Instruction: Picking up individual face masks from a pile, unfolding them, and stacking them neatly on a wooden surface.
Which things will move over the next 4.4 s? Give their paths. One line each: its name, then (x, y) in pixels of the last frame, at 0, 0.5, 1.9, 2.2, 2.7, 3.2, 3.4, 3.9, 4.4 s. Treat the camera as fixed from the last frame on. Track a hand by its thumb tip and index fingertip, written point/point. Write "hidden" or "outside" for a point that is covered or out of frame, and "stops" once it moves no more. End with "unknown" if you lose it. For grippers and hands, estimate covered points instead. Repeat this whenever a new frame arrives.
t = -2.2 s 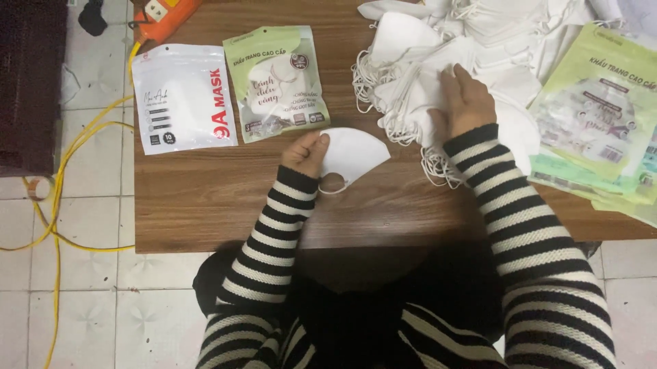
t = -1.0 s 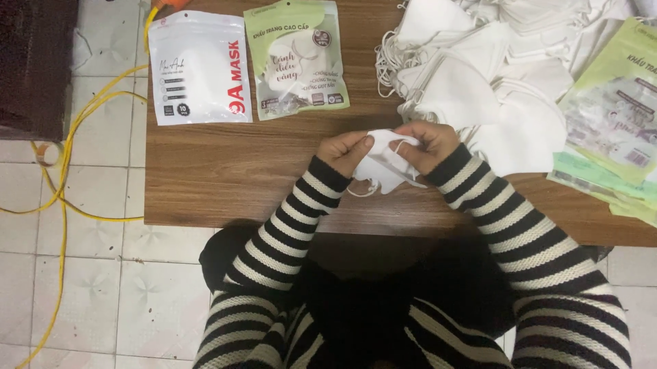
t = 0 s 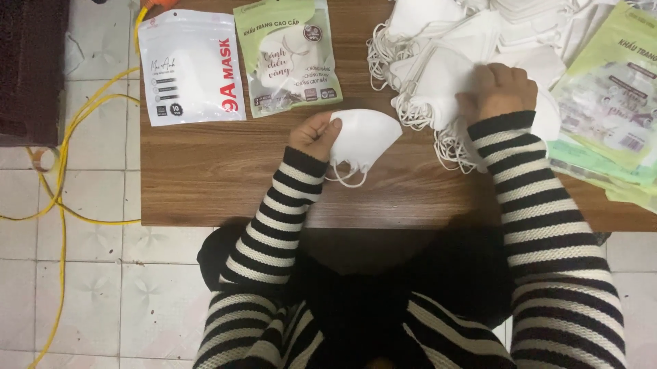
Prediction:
stack of white face masks: (364, 137) (354, 132) (369, 143) (370, 143) (371, 143) (357, 141) (376, 150) (376, 152) (377, 144)
white folded face mask: (448, 82) (416, 123) (371, 143) (372, 143) (373, 143) (358, 139) hidden hidden hidden
white folded face mask: hidden hidden (446, 87) (446, 87) (443, 92) (408, 135) (384, 150) (377, 151) (378, 143)
left hand: (337, 126)/(339, 116) (334, 123)/(337, 112) (344, 130)/(346, 117) (344, 130)/(347, 117) (340, 126)/(344, 115) (342, 123)/(346, 114) (350, 128)/(352, 118) (354, 133)/(357, 120) (351, 137)/(365, 135)
right hand: (464, 95)/(478, 70) (442, 108)/(449, 103) (466, 112)/(472, 80) (473, 91)/(474, 84) (466, 96)/(474, 80) (419, 118)/(426, 110) (392, 135)/(400, 128) (385, 143)/(389, 122) (457, 88)/(468, 69)

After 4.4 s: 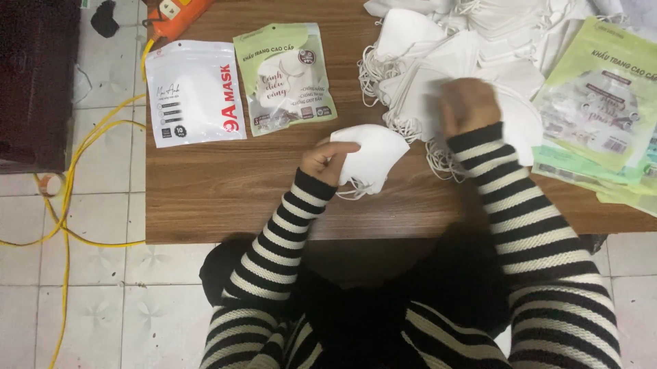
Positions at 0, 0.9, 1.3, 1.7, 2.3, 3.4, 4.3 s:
white folded face mask: (433, 97) (386, 149) (368, 155) (367, 156) (367, 155) stops
left hand: (344, 149)/(357, 147) (343, 141)/(345, 136) (343, 143)/(347, 143) (339, 142)/(343, 140) stops
right hand: (441, 100)/(450, 82) (404, 131)/(408, 121) (434, 104)/(439, 96) (460, 107)/(463, 92) (456, 107)/(461, 96) (458, 98)/(458, 93) (453, 110)/(461, 93)

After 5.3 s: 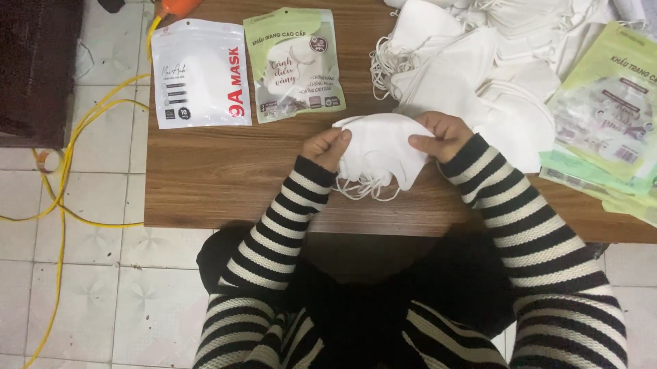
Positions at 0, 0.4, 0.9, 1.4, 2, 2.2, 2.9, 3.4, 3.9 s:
white folded face mask: (390, 147) (385, 153) (381, 155) (380, 151) (377, 151) (376, 150) hidden hidden hidden
white folded face mask: hidden hidden hidden (443, 97) (443, 97) (439, 101) (386, 148) stops
right hand: (410, 137)/(412, 133) (401, 145)/(401, 137) (398, 141)/(400, 128) (462, 112)/(472, 89) (472, 107)/(479, 98) (470, 100)/(479, 96) (408, 130)/(413, 129) stops

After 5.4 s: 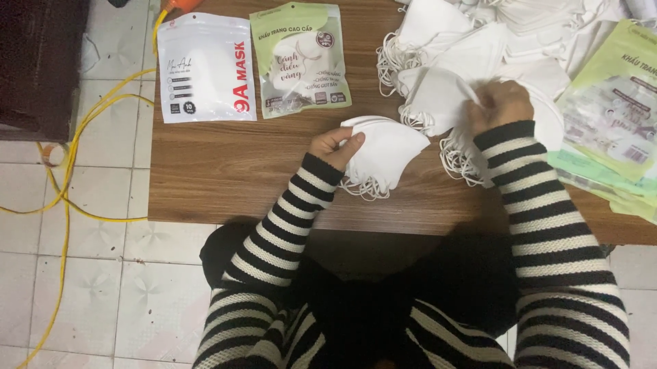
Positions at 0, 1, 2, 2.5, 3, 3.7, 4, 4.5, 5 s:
stack of white face masks: (383, 150) (385, 153) (393, 164) (380, 156) (385, 151) (305, 116) (343, 125) (367, 138) (375, 147)
white folded face mask: (441, 99) (390, 154) (397, 165) hidden hidden hidden hidden hidden hidden
white folded face mask: hidden (447, 91) (448, 92) (415, 141) (389, 149) hidden hidden hidden hidden
white folded face mask: hidden hidden hidden hidden hidden (372, 155) (430, 102) (446, 94) (446, 94)
left hand: (358, 136)/(361, 132) (363, 137)/(368, 131) (378, 144)/(380, 142) (364, 131)/(370, 126) (360, 131)/(364, 124) (287, 95)/(299, 86) (304, 102)/(308, 87) (335, 115)/(338, 106) (346, 125)/(351, 117)
right hand: (474, 98)/(481, 94) (412, 142)/(415, 136) (486, 80)/(487, 75) (437, 120)/(439, 115) (410, 128)/(416, 125) (379, 157)/(389, 133) (447, 104)/(455, 78) (468, 104)/(479, 73) (477, 100)/(479, 87)

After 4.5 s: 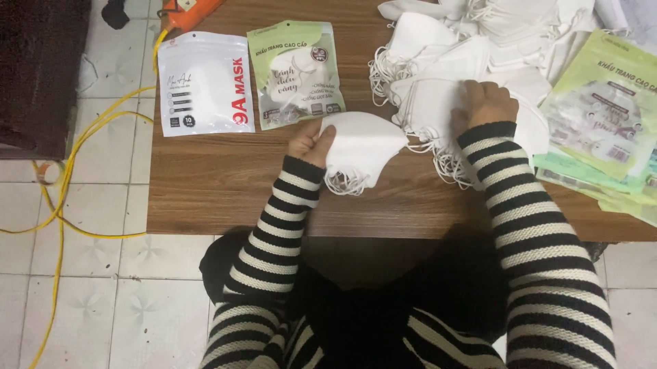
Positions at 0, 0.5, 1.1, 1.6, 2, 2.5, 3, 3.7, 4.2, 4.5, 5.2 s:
stack of white face masks: (361, 147) (369, 155) (369, 155) (368, 154) (368, 154) (359, 151) (371, 154) (372, 154) (373, 156) (369, 151) (380, 157)
white folded face mask: hidden hidden hidden hidden (451, 93) (414, 126) (379, 150) (375, 152) (376, 155) (372, 150) hidden
white folded face mask: hidden hidden hidden hidden hidden hidden hidden (439, 100) (439, 100) (447, 89) (385, 157)
left hand: (330, 124)/(333, 116) (340, 134)/(345, 127) (340, 132)/(344, 127) (339, 132)/(343, 127) (337, 131)/(342, 125) (336, 133)/(340, 125) (343, 136)/(347, 127) (344, 143)/(345, 130) (346, 146)/(348, 132) (345, 144)/(346, 131) (355, 143)/(356, 132)
right hand: (457, 112)/(467, 83) (466, 108)/(467, 96) (464, 113)/(473, 96) (476, 104)/(486, 89) (485, 94)/(491, 86) (443, 111)/(444, 108) (404, 136)/(408, 133) (455, 113)/(471, 75) (462, 108)/(468, 86) (477, 92)/(482, 86) (402, 146)/(406, 139)

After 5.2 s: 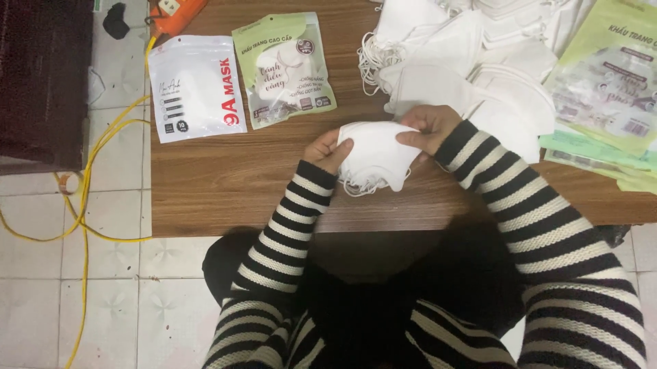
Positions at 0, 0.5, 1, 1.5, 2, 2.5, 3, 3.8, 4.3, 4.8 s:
white folded face mask: hidden (430, 89) (438, 80) (376, 158) (378, 158) (375, 154) (373, 154) hidden hidden hidden
white folded face mask: hidden hidden hidden hidden (429, 90) (435, 86) (429, 98) (383, 147) (383, 152) hidden
white folded face mask: hidden hidden hidden hidden hidden hidden hidden hidden (437, 85) (413, 120)
left hand: (348, 141)/(349, 129) (348, 145)/(346, 117) (349, 155)/(354, 139) (348, 140)/(353, 138) (348, 140)/(351, 141) (343, 143)/(348, 139) (345, 142)/(349, 138) (343, 134)/(351, 132) (346, 137)/(354, 136) (340, 131)/(348, 130)
right hand: (396, 139)/(401, 131) (451, 103)/(459, 77) (480, 72)/(483, 70) (390, 135)/(395, 130) (451, 100)/(461, 81) (474, 80)/(483, 84) (468, 78)/(476, 76) (406, 114)/(412, 110) (463, 91)/(469, 71) (443, 97)/(444, 92)

